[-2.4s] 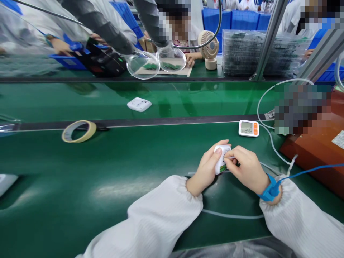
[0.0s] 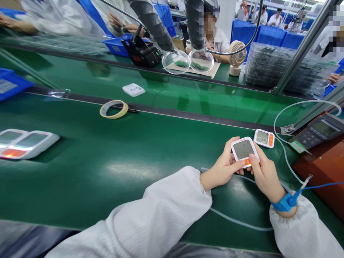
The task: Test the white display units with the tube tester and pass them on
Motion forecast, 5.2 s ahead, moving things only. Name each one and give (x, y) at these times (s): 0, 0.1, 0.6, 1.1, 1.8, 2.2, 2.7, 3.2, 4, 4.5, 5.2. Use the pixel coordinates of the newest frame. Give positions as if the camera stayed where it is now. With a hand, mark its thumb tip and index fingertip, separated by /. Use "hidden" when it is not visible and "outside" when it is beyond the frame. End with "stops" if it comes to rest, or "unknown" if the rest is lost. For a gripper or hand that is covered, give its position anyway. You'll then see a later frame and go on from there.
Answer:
white display unit with orange buttons: (245, 152) (244, 152) (245, 152) (244, 152) (244, 152) (244, 152) (244, 151) (244, 151) (244, 151) (245, 151) (245, 144)
left hand: (250, 162)/(240, 138) (250, 162)/(240, 138) (250, 163)/(240, 138) (249, 164)/(240, 138) (250, 164)/(239, 139) (250, 163)/(239, 140) (250, 163)/(239, 140) (250, 163)/(239, 140) (249, 163)/(239, 139) (247, 162)/(238, 138) (236, 152)/(242, 142)
right hand: (251, 155)/(247, 142) (251, 155)/(247, 142) (251, 155)/(247, 143) (251, 155)/(247, 142) (250, 155)/(247, 142) (250, 155)/(247, 142) (250, 155)/(247, 142) (250, 155)/(246, 142) (250, 155)/(247, 142) (248, 156)/(249, 142) (254, 153)/(255, 140)

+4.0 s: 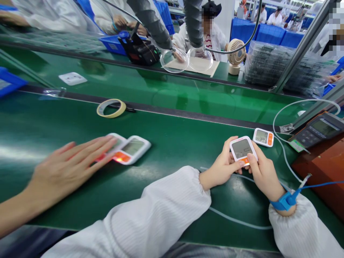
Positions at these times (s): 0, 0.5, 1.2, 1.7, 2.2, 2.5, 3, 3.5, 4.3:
white display unit with orange buttons: (243, 150) (245, 150) (244, 143) stops
white display unit with orange buttons: (132, 150) (132, 150) (132, 150) (132, 150) (132, 150) (132, 150) (132, 150) (132, 150) (213, 150)
white display unit with orange buttons: (112, 144) (112, 144) (112, 144) (112, 144) (159, 157) (159, 156) (161, 147) (156, 148) (156, 148)
thin translucent air tube: (245, 177) (245, 177) (245, 177) (220, 178) (222, 183) (221, 183) (223, 175) (230, 161) (243, 154)
left hand: (248, 162)/(238, 138) (246, 161)/(237, 137) (235, 152)/(241, 141) (187, 166)/(191, 151) (165, 171)/(160, 156) (164, 171)/(154, 157) (168, 154)/(165, 142) (187, 164)/(185, 147) (223, 151)/(217, 135)
right hand: (249, 154)/(246, 141) (247, 155)/(248, 141) (253, 152)/(254, 139) (231, 182)/(225, 181) (229, 183)/(227, 182) (230, 183)/(227, 182) (233, 175)/(229, 177) (242, 169)/(234, 156) (251, 162)/(242, 153)

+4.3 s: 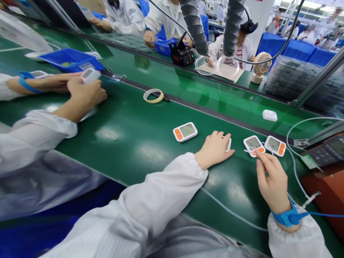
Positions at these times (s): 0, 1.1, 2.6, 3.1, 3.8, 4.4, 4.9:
white display unit with orange buttons: (227, 145) (235, 160) stops
thin translucent air tube: (255, 153) (252, 170) (252, 171) stops
left hand: (234, 149)/(232, 134) (242, 145)/(253, 154) (243, 149)/(252, 156) (244, 149)/(253, 156) (243, 148)/(252, 155) (239, 150)/(251, 149) (239, 151)/(250, 151)
right hand: (260, 163)/(253, 153) (246, 168)/(244, 171) (245, 169)/(243, 172) stops

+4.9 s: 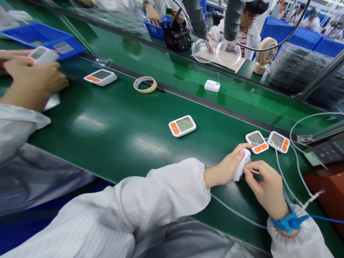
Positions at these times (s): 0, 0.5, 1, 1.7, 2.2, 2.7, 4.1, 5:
white display unit with orange buttons: (242, 164) (238, 158) (254, 153) (254, 154) (254, 154) (254, 154) (254, 155) (249, 153)
thin translucent air tube: (255, 172) (256, 159) hidden hidden hidden hidden hidden (285, 186)
left hand: (244, 149)/(254, 148) (243, 144)/(246, 141) (256, 164)/(251, 139) (256, 168)/(253, 141) (256, 167)/(253, 140) (256, 167)/(252, 141) (256, 169)/(253, 141) (226, 185)/(237, 178)
right hand: (247, 169)/(245, 173) (255, 164)/(257, 158) (258, 162)/(262, 144) (260, 161)/(262, 143) (259, 161)/(261, 143) (259, 161)/(262, 143) (260, 161)/(261, 143) (250, 161)/(251, 156)

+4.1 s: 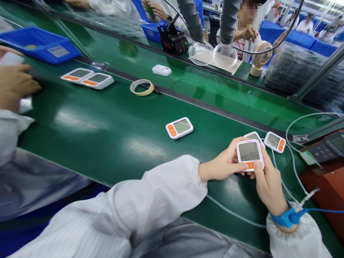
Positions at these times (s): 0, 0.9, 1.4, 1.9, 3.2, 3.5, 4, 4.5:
white display unit with orange buttons: (179, 128) (179, 128) (179, 128) (179, 128) (239, 163) stops
thin translucent air tube: (235, 216) (235, 216) (219, 187) (228, 186) (250, 175) (250, 175) (250, 177) (250, 178)
left hand: (252, 169)/(249, 142) (221, 184)/(232, 177) unknown
right hand: (256, 162)/(258, 143) (247, 161)/(248, 156) (227, 190)/(216, 186) (233, 185)/(226, 181) (246, 173)/(243, 177) (246, 173)/(244, 176) (247, 173)/(245, 179) (245, 174)/(244, 180)

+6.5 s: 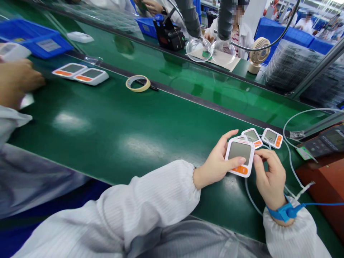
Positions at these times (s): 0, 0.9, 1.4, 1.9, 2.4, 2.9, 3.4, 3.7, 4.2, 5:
white display unit with orange buttons: (239, 157) (247, 153) (246, 154) (246, 153) (246, 153) (247, 153) (246, 154) (246, 154) (276, 150) (254, 173)
left hand: (246, 161)/(238, 132) (249, 168)/(249, 139) (248, 167)/(248, 139) (249, 166)/(247, 139) (250, 166)/(247, 139) (250, 166)/(247, 138) (249, 167)/(248, 140) (245, 162)/(246, 139) (237, 137)/(238, 128) (236, 128)/(238, 127)
right hand: (257, 158)/(252, 158) (253, 160)/(251, 144) (252, 160)/(251, 144) (251, 159)/(251, 143) (252, 160)/(251, 143) (252, 160)/(252, 141) (251, 160)/(251, 142) (250, 160)/(250, 142) (276, 149)/(283, 142) (343, 135)/outside

